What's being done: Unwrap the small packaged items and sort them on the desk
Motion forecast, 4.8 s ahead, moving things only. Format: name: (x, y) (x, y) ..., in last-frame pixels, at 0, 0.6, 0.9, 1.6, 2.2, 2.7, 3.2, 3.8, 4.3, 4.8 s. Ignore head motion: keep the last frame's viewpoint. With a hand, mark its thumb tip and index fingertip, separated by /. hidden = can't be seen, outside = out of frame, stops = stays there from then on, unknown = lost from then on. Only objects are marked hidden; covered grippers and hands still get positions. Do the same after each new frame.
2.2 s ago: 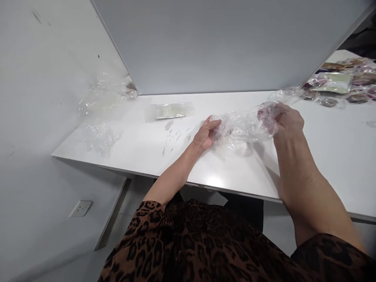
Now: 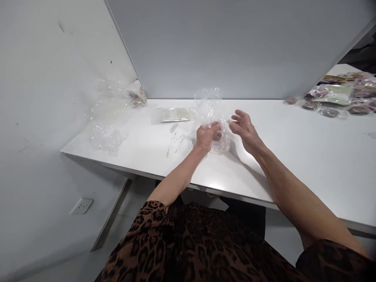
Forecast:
clear plastic wrap sheet: (211, 124) (218, 135) (202, 133) (206, 146) (193, 147) (186, 145) (179, 147) (161, 146) (168, 150) (173, 159)
small pink item in clear packet: hidden (200, 141) (203, 146) (196, 150) (196, 150) (196, 150) (208, 146) (253, 147) stops
small dark pink item in clear packet: hidden hidden hidden (230, 148) hidden hidden hidden hidden (244, 147) (244, 147)
left hand: (222, 120)/(216, 124) (188, 129)/(196, 130) (209, 149)/(205, 130) (181, 147)/(181, 141) (170, 143)/(175, 151) (156, 140)/(163, 148) (148, 145)/(156, 153) (132, 150)/(143, 157) (138, 152)/(149, 157) (187, 177)/(183, 159)
right hand: (227, 124)/(232, 114) (246, 136)/(253, 130) (228, 138)/(228, 127) (229, 138)/(234, 131) (201, 141)/(199, 139) (214, 143)/(210, 141) (208, 147)/(205, 141) (206, 156)/(202, 154) (201, 167)/(198, 149) (176, 175)/(173, 175)

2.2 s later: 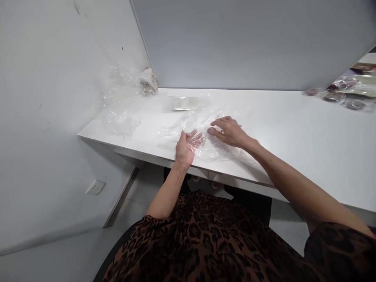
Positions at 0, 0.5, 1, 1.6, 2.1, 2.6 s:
clear plastic wrap sheet: (206, 135) (198, 132) (191, 134) (174, 132) (181, 135) (187, 143)
small pink item in clear packet: (217, 130) (217, 130) (225, 130) (272, 132) stops
left hand: (183, 129)/(189, 137) (170, 125)/(177, 133) (162, 130)/(169, 138) (147, 134)/(157, 140) (154, 135)/(162, 142) (199, 161)/(196, 145)
right hand: (214, 129)/(211, 127) (226, 132)/(221, 131) (220, 136)/(217, 130) (218, 144)/(213, 143) (214, 154)/(210, 137) (192, 157)/(188, 158)

